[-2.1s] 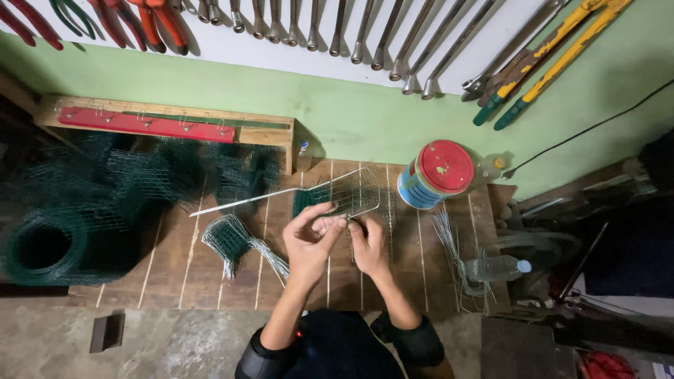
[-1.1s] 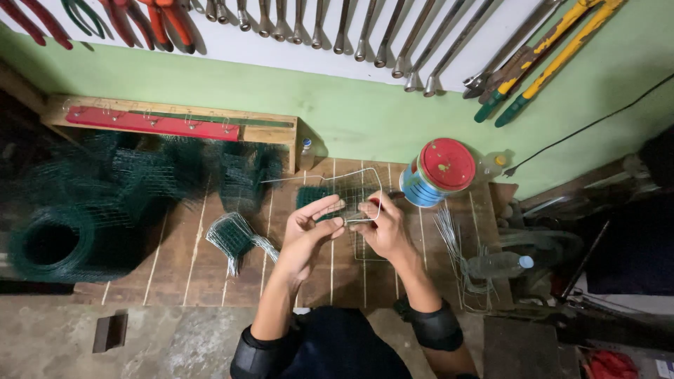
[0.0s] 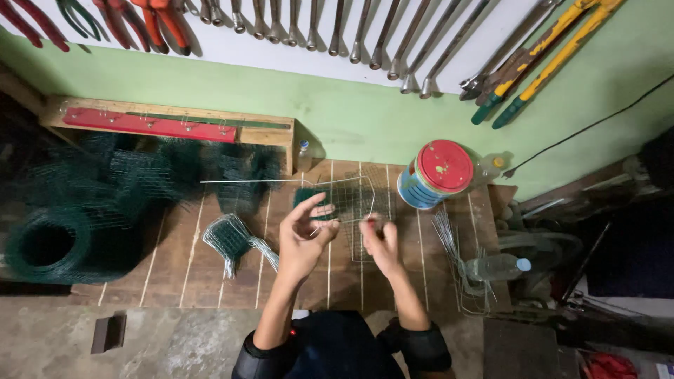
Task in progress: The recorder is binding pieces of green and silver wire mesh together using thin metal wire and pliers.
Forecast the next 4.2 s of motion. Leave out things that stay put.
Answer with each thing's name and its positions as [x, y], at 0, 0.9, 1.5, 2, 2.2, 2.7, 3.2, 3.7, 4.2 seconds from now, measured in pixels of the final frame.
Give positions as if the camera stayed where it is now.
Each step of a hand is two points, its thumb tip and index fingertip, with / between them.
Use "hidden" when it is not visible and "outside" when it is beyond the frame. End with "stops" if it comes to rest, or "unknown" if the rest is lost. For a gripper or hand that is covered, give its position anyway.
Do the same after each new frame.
bent wire frame with mesh piece: [345, 200] [365, 208] [371, 213] [386, 211] [389, 211] [392, 218] [391, 223] [387, 222] [394, 220]
small metal pliers: [374, 223] [396, 223] [400, 225] [421, 220] [422, 224] [422, 235] [423, 242] stops
left hand: [336, 226]/[325, 197] [358, 237]/[341, 187] [358, 242]/[351, 191] [370, 245]/[363, 200] [373, 242]/[374, 214] [378, 250]/[374, 225] [375, 243]/[372, 228] [361, 240]/[363, 226] [376, 248]/[374, 226]
right hand: [365, 223]/[363, 227] [379, 217]/[394, 232] [385, 219]/[387, 232] [410, 212]/[405, 224] [412, 213]/[406, 228] [413, 224]/[406, 229] [414, 230]/[409, 233] [409, 230]/[403, 236] [412, 227]/[405, 241]

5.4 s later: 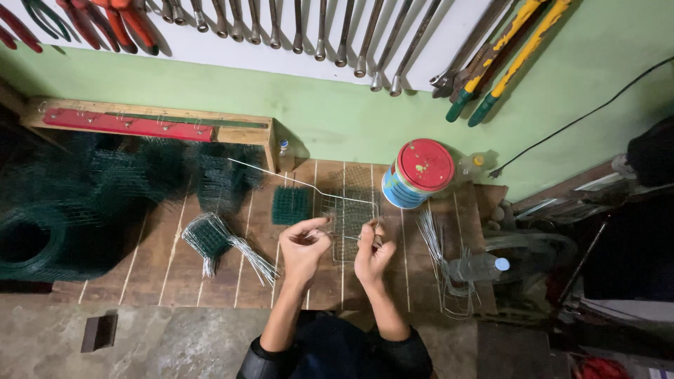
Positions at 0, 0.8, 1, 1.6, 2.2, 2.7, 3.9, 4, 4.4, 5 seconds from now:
bent wire frame with mesh piece: [348, 216] [360, 199] [360, 203] [346, 202] [345, 206] [340, 205] [347, 205] [346, 205] [335, 210] [317, 213]
small metal pliers: [377, 240] [392, 226] [389, 225] [377, 230] [376, 231] [372, 237] [372, 224] [370, 222] [377, 220] [367, 220]
left hand: [328, 237]/[325, 222] [348, 238]/[283, 202] [353, 241]/[327, 198] [344, 224]/[343, 214] [340, 232]/[340, 216] [337, 229]/[333, 209] [344, 227]/[338, 208] [344, 226]/[339, 208] [333, 220]/[323, 195] [308, 214]/[304, 197]
right hand: [368, 226]/[363, 233] [392, 211]/[385, 218] [383, 213]/[375, 221] [367, 217]/[361, 235] [363, 220]/[358, 226] [351, 235]/[352, 226] [352, 224]/[350, 221] [351, 224]/[351, 220] [362, 219]/[355, 218] [351, 217]/[352, 228]

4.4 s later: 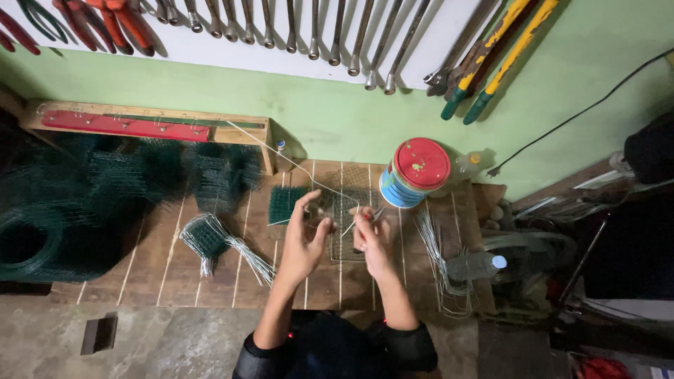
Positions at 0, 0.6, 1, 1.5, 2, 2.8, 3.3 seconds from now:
bent wire frame with mesh piece: [331, 208] [312, 211] [314, 194] [296, 195] [293, 194] stops
small metal pliers: [373, 218] [363, 219] [363, 218] [340, 227] [337, 223] stops
left hand: [328, 218]/[318, 193] [303, 212]/[299, 195] [308, 222]/[305, 203] [283, 213]/[281, 207] [277, 214]/[277, 205] [284, 218]/[276, 198] [281, 211]/[277, 199]
right hand: [358, 218]/[351, 216] [347, 215]/[348, 227] [349, 206]/[340, 214] [323, 215]/[320, 222] [321, 213]/[318, 220] [319, 212]/[316, 220] [318, 213]/[316, 227]

